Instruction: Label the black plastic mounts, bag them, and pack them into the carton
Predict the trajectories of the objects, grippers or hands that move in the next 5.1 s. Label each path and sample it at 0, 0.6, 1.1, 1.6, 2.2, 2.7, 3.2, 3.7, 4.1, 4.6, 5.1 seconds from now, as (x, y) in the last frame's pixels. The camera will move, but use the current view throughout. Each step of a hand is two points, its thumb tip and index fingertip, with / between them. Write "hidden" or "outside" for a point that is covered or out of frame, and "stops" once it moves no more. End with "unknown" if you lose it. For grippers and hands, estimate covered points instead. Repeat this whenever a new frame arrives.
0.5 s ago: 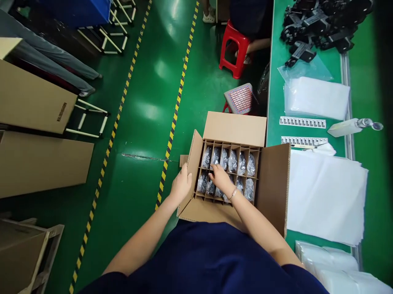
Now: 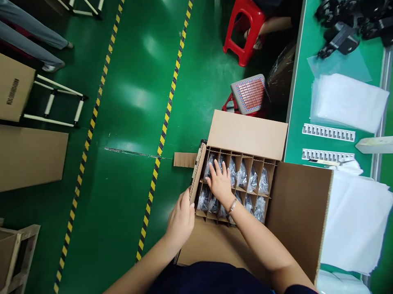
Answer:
open cardboard carton with dividers: (236, 188) (241, 189) (239, 189) (242, 191) (251, 196) (248, 202) (240, 204) (236, 201) (236, 202) (235, 199) (237, 195)
left hand: (190, 203)/(190, 189) (188, 202)/(185, 188) (188, 202)/(187, 188) (188, 202)/(183, 187) (189, 200)/(184, 183) (189, 201)/(185, 183) (190, 199)/(188, 181) stops
right hand: (207, 178)/(209, 164) (223, 179)/(227, 166) (209, 176)/(211, 165) (230, 180)/(235, 171) (252, 177)/(258, 172) (255, 216)/(253, 200) (248, 214)/(242, 200) (227, 210)/(222, 201) (213, 206)/(210, 198) (207, 210)/(203, 201) (225, 204)/(220, 191)

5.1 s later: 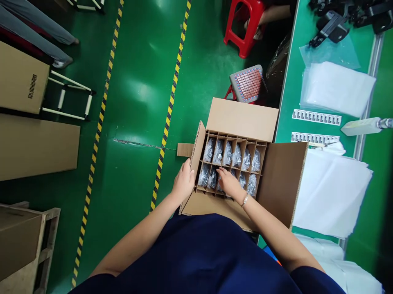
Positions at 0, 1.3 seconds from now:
right hand: (222, 179)/(218, 169) (209, 173)/(208, 164)

